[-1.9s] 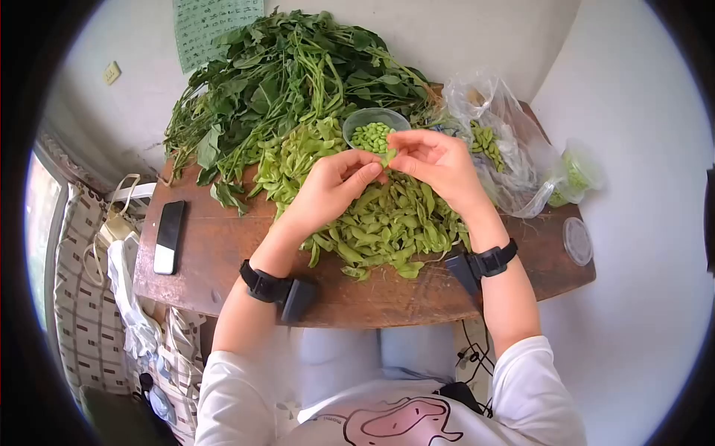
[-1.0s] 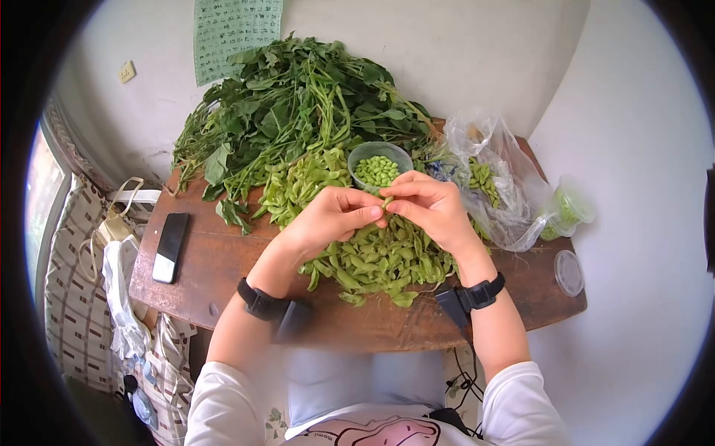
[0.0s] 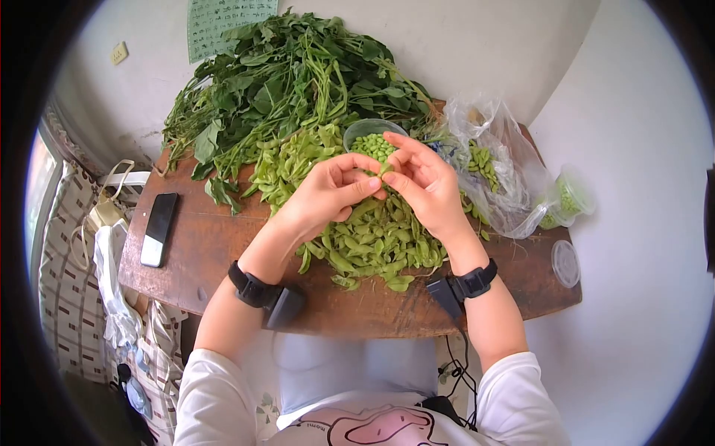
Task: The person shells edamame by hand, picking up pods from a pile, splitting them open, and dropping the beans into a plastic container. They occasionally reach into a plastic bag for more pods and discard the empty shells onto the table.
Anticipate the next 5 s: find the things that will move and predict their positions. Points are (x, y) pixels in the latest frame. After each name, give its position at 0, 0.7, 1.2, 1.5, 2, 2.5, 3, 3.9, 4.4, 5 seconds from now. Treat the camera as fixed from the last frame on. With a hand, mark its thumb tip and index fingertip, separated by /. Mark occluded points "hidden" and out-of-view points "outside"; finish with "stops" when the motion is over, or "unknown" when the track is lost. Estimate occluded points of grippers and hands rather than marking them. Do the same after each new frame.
green edamame pod: (383, 172) (374, 167) (374, 169) (378, 163) (375, 161) stops
left hand: (379, 181)/(380, 173) (372, 175)/(364, 165) (359, 173)/(363, 167) (368, 174)/(371, 156) (369, 173)/(355, 136) (373, 178)/(355, 139) (359, 169)/(356, 156) (364, 164)/(363, 162) stops
right hand: (385, 177)/(384, 137) (385, 174)/(388, 131) (381, 181)/(375, 164) (381, 178)/(380, 149) (384, 170)/(380, 152) (385, 166)/(380, 156) (387, 148)/(383, 131) (381, 169)/(379, 152) (380, 171)/(380, 159) (376, 163)/(378, 144)

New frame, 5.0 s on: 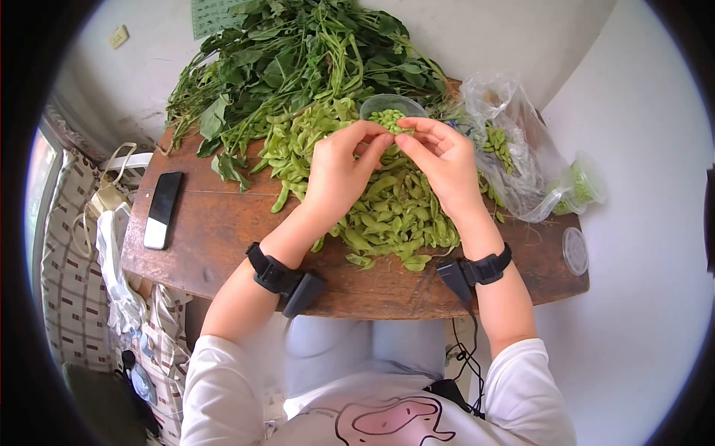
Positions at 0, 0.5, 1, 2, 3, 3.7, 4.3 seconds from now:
green edamame pod: (394, 133) (396, 137) (390, 136) (390, 142) hidden (277, 78) hidden
left hand: (389, 140)/(386, 133) (388, 145)/(386, 134) (386, 142)/(371, 105) (389, 143)/(379, 118) (379, 135)/(382, 120) (272, 91)/(267, 85) (298, 91)/(283, 76)
right hand: (398, 137)/(399, 119) (402, 144)/(403, 136) (400, 144)/(404, 115) (402, 151)/(396, 137) (422, 143)/(421, 135) (532, 133)/(532, 127) (506, 153)/(508, 150)

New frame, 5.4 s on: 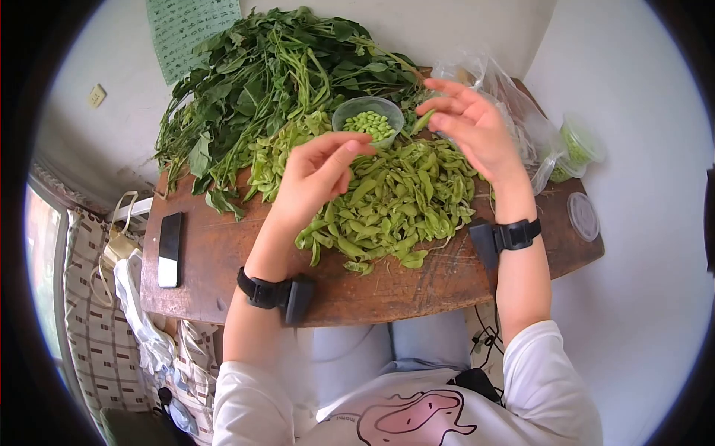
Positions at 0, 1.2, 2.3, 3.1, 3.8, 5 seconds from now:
green edamame pod: (423, 120) (374, 157) (372, 157) (359, 90) (366, 97) (393, 101)
left hand: (354, 142)/(368, 138) (369, 162)/(382, 171) (372, 165)/(374, 160) (361, 103)/(348, 95) (364, 103)/(358, 103) (349, 77)/(352, 70)
right hand: (437, 116)/(427, 84) (380, 162)/(366, 148) (374, 163)/(361, 117) (365, 91)/(360, 84) (372, 99)/(370, 98) (393, 99)/(392, 96)

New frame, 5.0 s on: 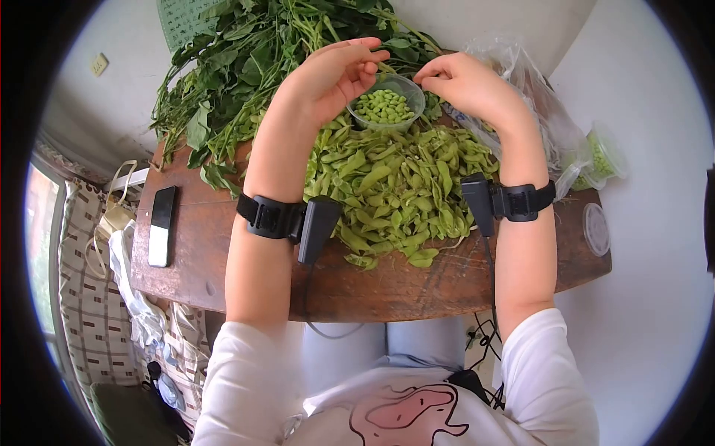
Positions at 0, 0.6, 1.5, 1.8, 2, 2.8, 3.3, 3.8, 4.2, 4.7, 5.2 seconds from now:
green edamame pod: (416, 81) (391, 67) (396, 53) (440, 48) (458, 72) hidden hidden hidden hidden hidden hidden
green edamame pod: hidden hidden hidden hidden hidden hidden (438, 69) (395, 109) (400, 113) (399, 116) (400, 121)
left hand: (370, 49)/(373, 42) (387, 62)/(374, 55) (410, 66)/(401, 66) (391, 87)/(373, 80) (390, 102)/(366, 93) (376, 77)/(364, 90) (371, 71)/(380, 88) (383, 109)/(386, 114) (390, 117)/(394, 116) (392, 121)/(394, 116) (393, 127)/(399, 128)
right hand: (417, 79)/(415, 76) (398, 67)/(402, 71) (408, 55)/(413, 58) (455, 53)/(456, 55) (471, 78)/(470, 72) (493, 132)/(500, 126) (446, 79)/(456, 77) (410, 114)/(402, 97) (408, 115)/(400, 102) (408, 118)/(398, 107) (408, 122)/(399, 108)

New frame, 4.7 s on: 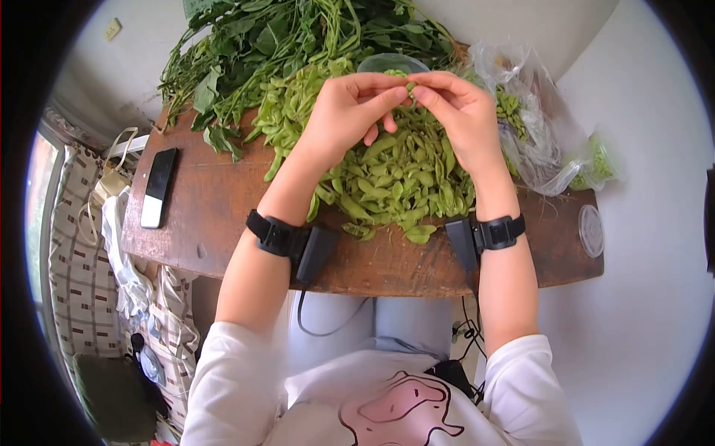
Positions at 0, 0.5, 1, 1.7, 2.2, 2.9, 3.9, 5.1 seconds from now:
left hand: (403, 93)/(405, 91) (404, 99)/(408, 102) (398, 104)/(396, 93) (394, 105)/(386, 105) (399, 94)/(396, 78) (408, 96)/(409, 90) (399, 98)/(393, 94) (389, 83)/(390, 93)
right hand: (419, 92)/(411, 81) (419, 95)/(411, 81) (411, 96)/(403, 84) (403, 100)/(398, 72) (413, 88)/(420, 52) (414, 87)/(407, 74) (410, 85)/(401, 75) (413, 83)/(406, 67)

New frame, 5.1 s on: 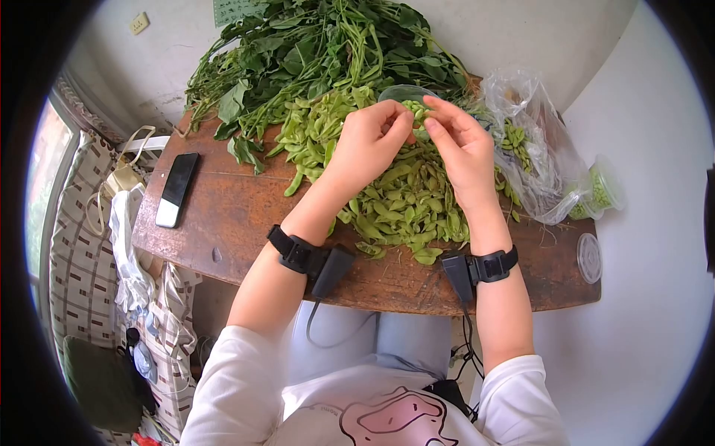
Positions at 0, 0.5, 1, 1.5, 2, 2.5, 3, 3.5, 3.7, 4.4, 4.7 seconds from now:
shelled green edamame bean: hidden hidden hidden (433, 130) (422, 145) stops
left hand: (408, 115)/(408, 124) (408, 119)/(403, 129) (405, 126)/(397, 126) (412, 134)/(413, 116) (410, 154)/(416, 135) (412, 153)/(416, 141) (410, 157)/(419, 148) (407, 150)/(417, 138) (411, 153)/(419, 139) stops
right hand: (430, 117)/(424, 101) (429, 131)/(423, 115) (446, 118)/(453, 115) (440, 134)/(438, 126) (429, 154)/(422, 139) (431, 151)/(431, 138) (434, 152)/(438, 143) (433, 150)/(433, 136) (433, 151)/(431, 136) (434, 150)/(435, 141) (435, 150)/(437, 144)

